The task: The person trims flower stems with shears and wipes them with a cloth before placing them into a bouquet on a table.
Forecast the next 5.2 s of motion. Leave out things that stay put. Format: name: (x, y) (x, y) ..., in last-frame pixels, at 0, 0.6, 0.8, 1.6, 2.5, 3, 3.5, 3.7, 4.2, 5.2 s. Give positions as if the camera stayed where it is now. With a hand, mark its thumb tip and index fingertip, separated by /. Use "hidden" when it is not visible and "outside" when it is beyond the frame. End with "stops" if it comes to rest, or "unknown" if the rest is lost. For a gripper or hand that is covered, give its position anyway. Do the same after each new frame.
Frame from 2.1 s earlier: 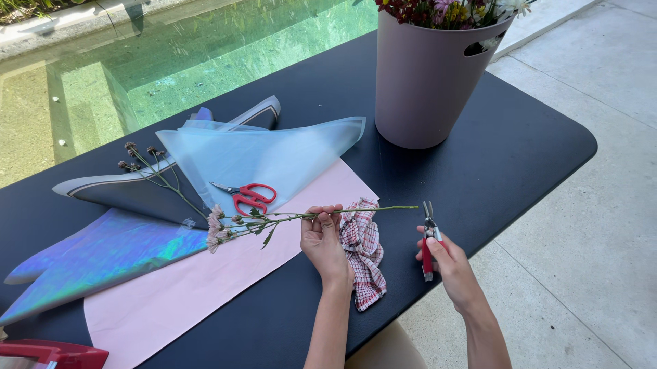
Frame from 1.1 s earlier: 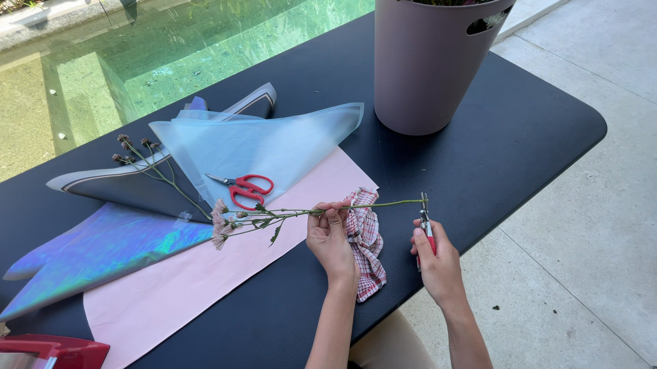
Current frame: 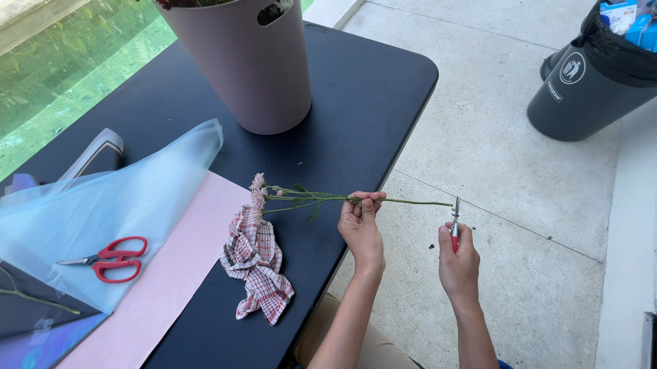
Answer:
pale pink flower stem: (331, 198) (270, 203) (195, 233) outside (65, 296) (78, 275) (72, 275) (79, 263) (94, 257) (103, 249)
red-handled pruning shears: (455, 230) (388, 216) (326, 204) (315, 189) stops
red and white checkered cloth: (256, 263) (256, 263) (256, 263) (227, 272) (143, 359) (163, 337) (166, 347) (173, 342) (190, 329) (204, 337)
left hand: (366, 195)/(371, 198) (305, 194)/(307, 192) (235, 212)/(237, 209) (75, 341)/(86, 331) (126, 300)/(124, 293) (129, 288)/(129, 279) (101, 287)/(107, 271) (126, 279)/(119, 268) (132, 270)/(129, 262) (143, 268)/(147, 256)
right hand: (445, 229)/(443, 229) (373, 219)/(387, 201) (317, 217)/(332, 190) (248, 289)/(241, 258) (136, 318)/(158, 316) (149, 299)/(155, 297) (151, 308)/(141, 296) (158, 301)/(154, 297) (172, 292)/(160, 292) (179, 299)/(168, 289)

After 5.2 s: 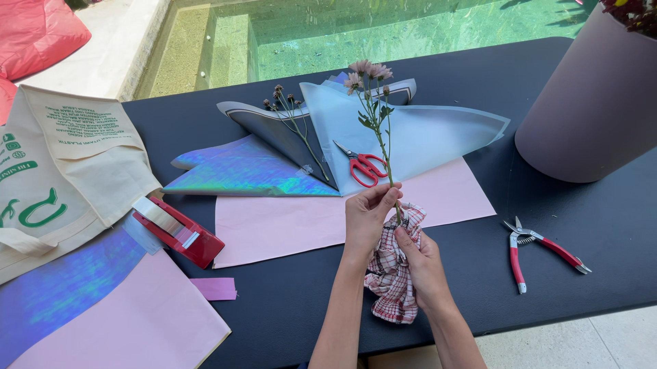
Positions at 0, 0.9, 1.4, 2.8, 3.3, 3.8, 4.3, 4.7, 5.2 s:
pale pink flower stem: (386, 159) (365, 153) (375, 151) (349, 143) (325, 119) (316, 102) (314, 130) (308, 132) (318, 130)
red and white checkered cloth: (393, 269) (383, 280) (391, 272) (383, 275) (370, 257) stops
left hand: (397, 191)/(399, 184) (371, 171)/(379, 167) (379, 173)/(388, 167) (355, 167)/(368, 164) (330, 146)/(337, 138) (317, 165)/(318, 153) (323, 172)/(319, 161) stops
right hand: (398, 229)/(388, 215) (386, 253)/(376, 244) (393, 231)/(388, 236) (376, 250)/(402, 231) (341, 189)/(339, 185) (325, 146)/(324, 147) (326, 164)/(327, 162) (326, 162)/(328, 160) (332, 163)/(333, 163)

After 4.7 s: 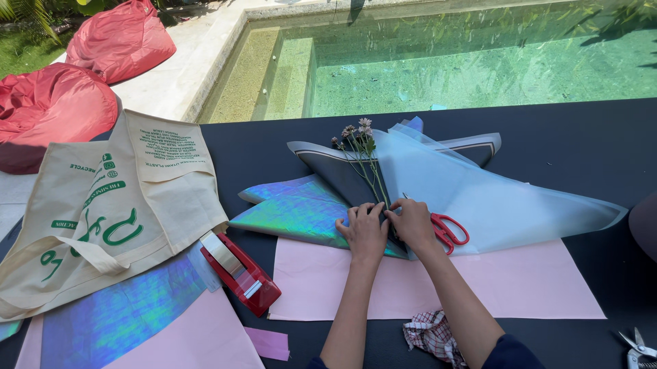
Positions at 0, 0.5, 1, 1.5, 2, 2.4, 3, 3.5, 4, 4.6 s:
left hand: (386, 220)/(382, 207) (385, 216)/(380, 205) (380, 215)/(376, 205) (380, 214)/(375, 203) (436, 216)/(442, 208) outside outside outside outside outside
right hand: (392, 210)/(394, 207) (399, 212)/(399, 211) (389, 207)/(389, 206) (389, 209)/(390, 209) (456, 216)/(448, 214) outside outside outside outside outside

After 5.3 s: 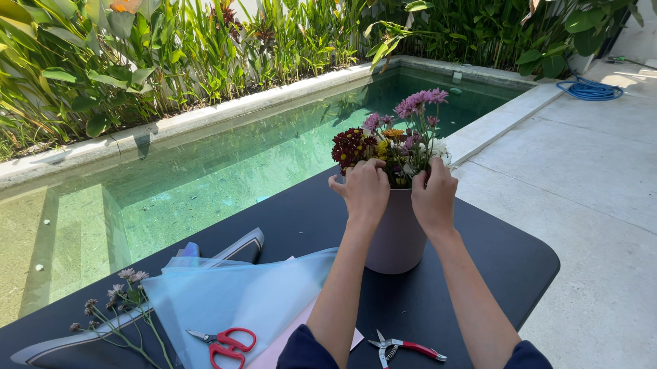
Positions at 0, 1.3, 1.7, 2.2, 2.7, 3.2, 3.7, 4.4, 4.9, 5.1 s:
bunch of purple flower stems: (423, 144) (389, 150) (338, 154) (279, 252) (351, 356) outside outside outside outside outside
left hand: (375, 169)/(382, 164) (401, 171)/(394, 154) (347, 170)/(357, 160) (286, 252)/(291, 243) outside outside outside outside outside outside
right hand: (426, 172)/(424, 170) (408, 169)/(407, 161) (391, 186)/(394, 160) (381, 233)/(374, 220) outside/(443, 363) outside outside outside outside outside

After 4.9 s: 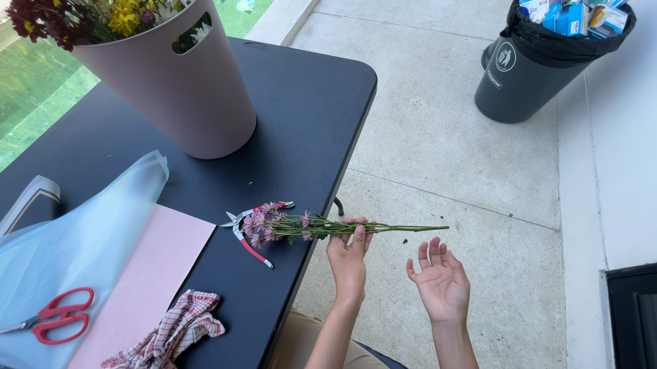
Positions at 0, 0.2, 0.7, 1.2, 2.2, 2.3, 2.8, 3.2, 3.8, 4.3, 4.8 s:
red-handled pruning shears: (249, 225) (249, 225) (249, 225) (249, 225) (389, 235) (402, 239) (420, 249) (422, 250) (417, 248) (317, 218) (247, 222)
bunch of purple flower stems: (328, 227) (327, 227) (318, 226) (171, 257) (267, 207) (276, 204) (295, 202) (297, 204) (290, 204) (162, 253) outside
left hand: (361, 227)/(356, 221) (357, 226)/(353, 219) (348, 225)/(345, 219) (191, 243)/(194, 237) (280, 205)/(283, 203) (290, 202)/(293, 200) (313, 200)/(314, 199) (315, 203)/(317, 201) (312, 203)/(313, 201) (185, 238)/(185, 236) outside
right hand: (446, 253)/(445, 246) (449, 250)/(451, 249) (423, 249)/(427, 231) (288, 240)/(289, 230) (380, 245)/(374, 231) (393, 248)/(387, 234) (412, 258)/(404, 245) (416, 260)/(407, 251) (407, 249)/(404, 251) (308, 229)/(326, 200) (242, 232)/(267, 197)

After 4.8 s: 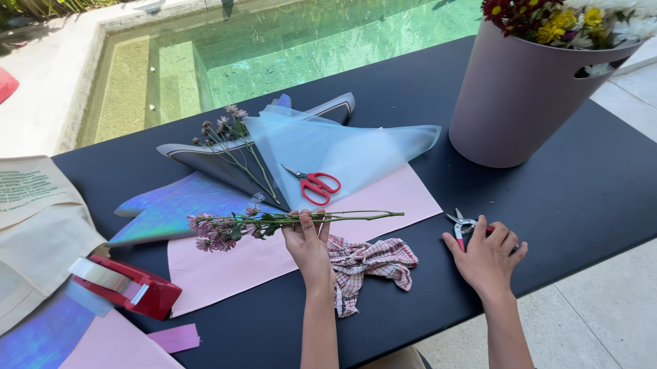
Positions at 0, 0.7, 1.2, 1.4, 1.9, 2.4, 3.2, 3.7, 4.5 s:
red and white checkered cloth: (364, 266) (368, 265) (345, 290) (343, 291) (335, 283) (335, 291) (334, 310) (364, 334) (343, 330)
bunch of purple flower stems: (279, 220) (230, 232) (267, 211) (280, 204) (291, 191) (297, 192) (300, 187) (305, 189) (287, 179)
left hand: (302, 215)/(298, 214) (250, 227)/(253, 224) (295, 226)/(295, 216) (308, 228)/(303, 212) (324, 234)/(332, 224) (318, 234)/(334, 232) (316, 227)/(332, 228) (312, 224)/(329, 227) (300, 209)/(317, 209)
right hand: (447, 232)/(483, 222) (362, 253)/(361, 246) (344, 276)/(341, 241) (342, 259)/(336, 256) (340, 244)/(332, 241) (339, 256)/(330, 253) (337, 279)/(336, 292) (365, 293)/(362, 289) (341, 285)/(328, 277)

